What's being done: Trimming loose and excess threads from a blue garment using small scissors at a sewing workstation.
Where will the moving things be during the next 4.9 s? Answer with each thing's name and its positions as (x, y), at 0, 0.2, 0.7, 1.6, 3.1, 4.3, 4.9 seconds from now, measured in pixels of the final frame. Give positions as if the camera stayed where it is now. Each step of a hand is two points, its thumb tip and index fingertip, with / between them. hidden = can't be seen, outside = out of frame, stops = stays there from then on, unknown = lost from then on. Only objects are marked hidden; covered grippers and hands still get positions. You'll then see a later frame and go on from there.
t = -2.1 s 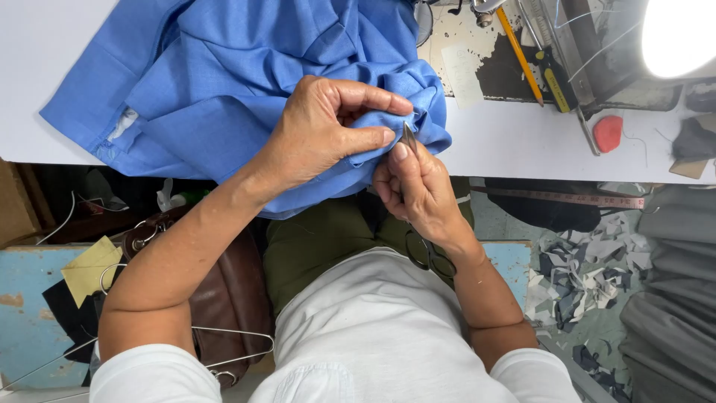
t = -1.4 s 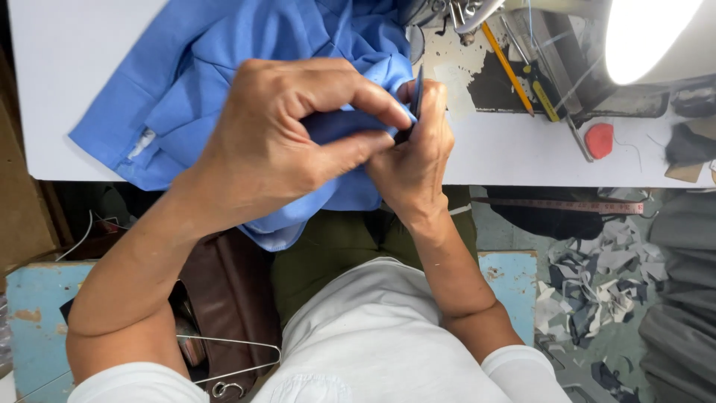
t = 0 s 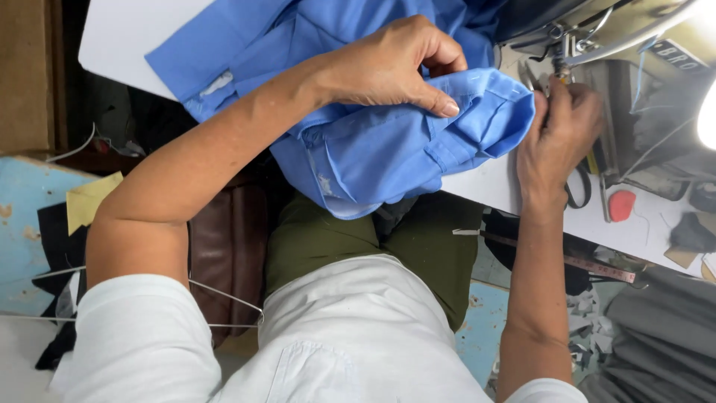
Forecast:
blue garment: (341, 112) (342, 73) (362, 87) (366, 55) (363, 63) (362, 61) (369, 62)
left hand: (455, 117)/(448, 106) (445, 150)/(451, 148) (338, 170)/(363, 136) (388, 107)/(377, 74) (388, 122)/(372, 80) (385, 120)/(366, 73) (398, 136)/(375, 77)
right hand: (545, 93)/(549, 79) (465, 153)/(559, 105) (547, 98)/(561, 105) (452, 145)/(461, 139) (423, 133)/(425, 129) (438, 135)/(440, 134) (421, 143)/(423, 143)

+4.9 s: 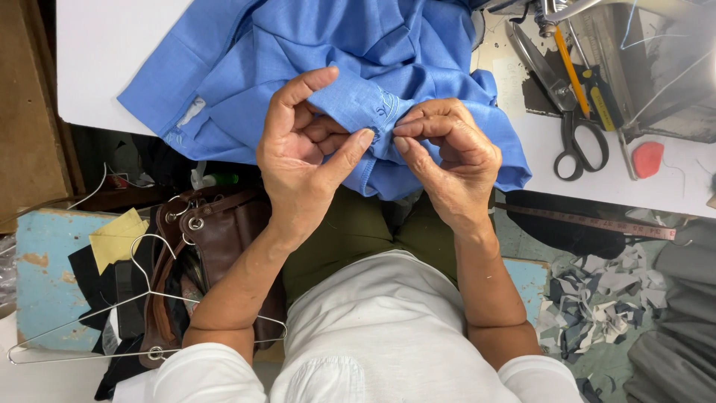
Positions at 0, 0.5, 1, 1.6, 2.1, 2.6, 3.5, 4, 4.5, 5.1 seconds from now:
blue garment: (324, 62) (323, 68) (321, 62) (323, 61) (327, 57) (347, 74) (349, 51) (335, 66) (341, 66) (333, 68)
left hand: (371, 134)/(332, 78) (376, 138)/(340, 87) (376, 142)/(329, 76) (385, 143)/(344, 76) (412, 115)/(365, 21) (408, 110)/(363, 20) (397, 106)/(360, 114) (399, 131)/(390, 136) (406, 137)/(397, 145) (366, 118)/(356, 128)
right hand: (398, 136)/(400, 135) (395, 134)/(397, 136) (398, 139)/(404, 138) (399, 132)/(401, 139) (380, 138)/(415, 106) (438, 117)/(426, 97) (442, 108)/(459, 112) (417, 142)/(404, 144) (419, 125)/(422, 123) (420, 165)/(420, 162)

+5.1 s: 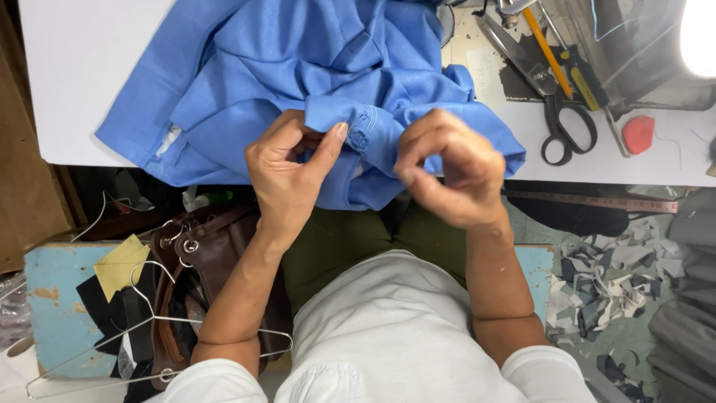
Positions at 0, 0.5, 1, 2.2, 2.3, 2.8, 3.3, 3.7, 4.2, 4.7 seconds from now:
blue garment: (304, 81) (302, 83) (298, 86) (351, 58) (294, 78) (291, 58) (309, 68) (326, 88) (306, 46) (306, 49)
left hand: (344, 126)/(335, 137) (359, 149)/(356, 164) (358, 144)/(352, 163) (331, 77)/(330, 35) (326, 90)/(323, 45) (350, 169)/(345, 82) (353, 92)/(340, 39) (369, 71)/(328, 63) (422, 60)/(405, 59) (413, 63)/(406, 53)
right hand: (399, 170)/(400, 166) (379, 146)/(377, 149) (351, 177)/(381, 130) (379, 148)/(406, 103) (368, 145)/(398, 99) (385, 116)/(388, 98) (439, 90)/(429, 91) (474, 71)/(476, 69) (449, 81)/(452, 75) (443, 78)/(444, 72)

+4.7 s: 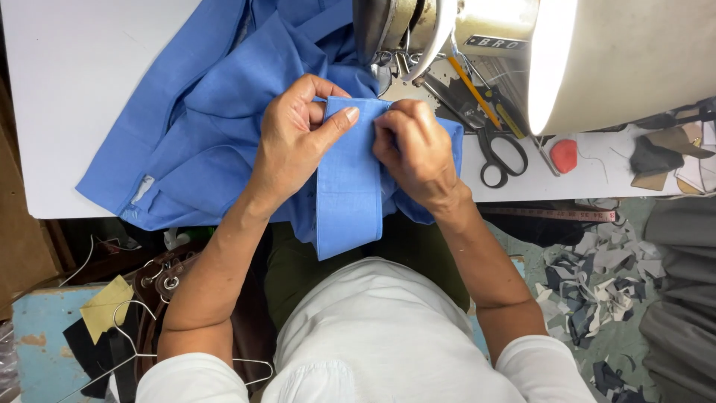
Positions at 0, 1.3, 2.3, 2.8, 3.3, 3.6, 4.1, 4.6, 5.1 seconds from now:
blue garment: (257, 106) (278, 122) (239, 123) (276, 142) (248, 114) (243, 115) (253, 116) (255, 123) (252, 123)
left hand: (350, 112)/(345, 103) (298, 92)/(287, 91) (337, 125)/(330, 92) (302, 117)/(296, 102) (354, 169)/(346, 134) (357, 157)/(342, 139) (350, 161)/(354, 172) (328, 180)/(356, 186) (331, 182)/(339, 182)
right hand: (380, 121)/(380, 116) (439, 131)/(439, 137) (369, 164)/(379, 175) (402, 141)/(411, 110) (417, 129)/(415, 126) (430, 120)/(430, 125) (410, 170)/(407, 152) (371, 161)/(372, 163) (424, 152)/(425, 154)

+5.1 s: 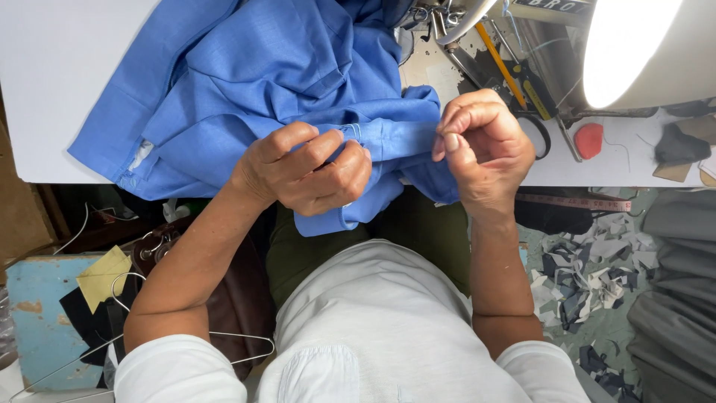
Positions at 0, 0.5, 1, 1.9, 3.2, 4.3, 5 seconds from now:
blue garment: (263, 90) (270, 83) (267, 88) (246, 62) (243, 74) stops
left hand: (347, 160)/(353, 160) (335, 143)/(372, 155) (351, 136)/(364, 155) (361, 123)/(357, 106) (351, 150)/(359, 132) (358, 153)/(357, 140) (340, 140)/(352, 119)
right hand: (448, 132)/(448, 134) (390, 134)/(389, 136) (401, 128)/(405, 130) (409, 126)/(418, 102) (417, 120)/(422, 121) (371, 132)/(375, 137) (412, 109)/(411, 112)

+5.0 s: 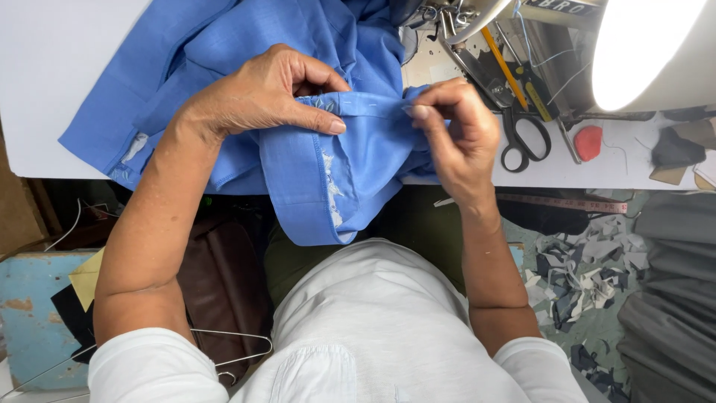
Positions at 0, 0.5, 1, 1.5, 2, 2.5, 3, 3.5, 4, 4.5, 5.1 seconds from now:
blue garment: (246, 65) (247, 68) (247, 67) (247, 59) (244, 72) (274, 83) (269, 98) (274, 100) (268, 99) (285, 67) (262, 70)
left hand: (345, 134)/(358, 114) (357, 117)/(341, 132) (359, 116)/(343, 133) (348, 115)/(347, 121) (355, 115)/(336, 105) (374, 149)/(356, 153) (370, 176)/(360, 183) (373, 181)/(360, 179) (365, 166)/(358, 173) (309, 92)/(333, 112) (379, 129)/(377, 116)
right hand: (419, 104)/(418, 107) (376, 120)/(382, 119) (386, 120)/(388, 120) (398, 114)/(400, 116) (416, 105)/(426, 69) (420, 153)/(425, 140) (391, 147)/(391, 147) (397, 151)/(397, 151) (420, 142)/(422, 145) (428, 128)/(426, 132) (466, 133)/(465, 111)

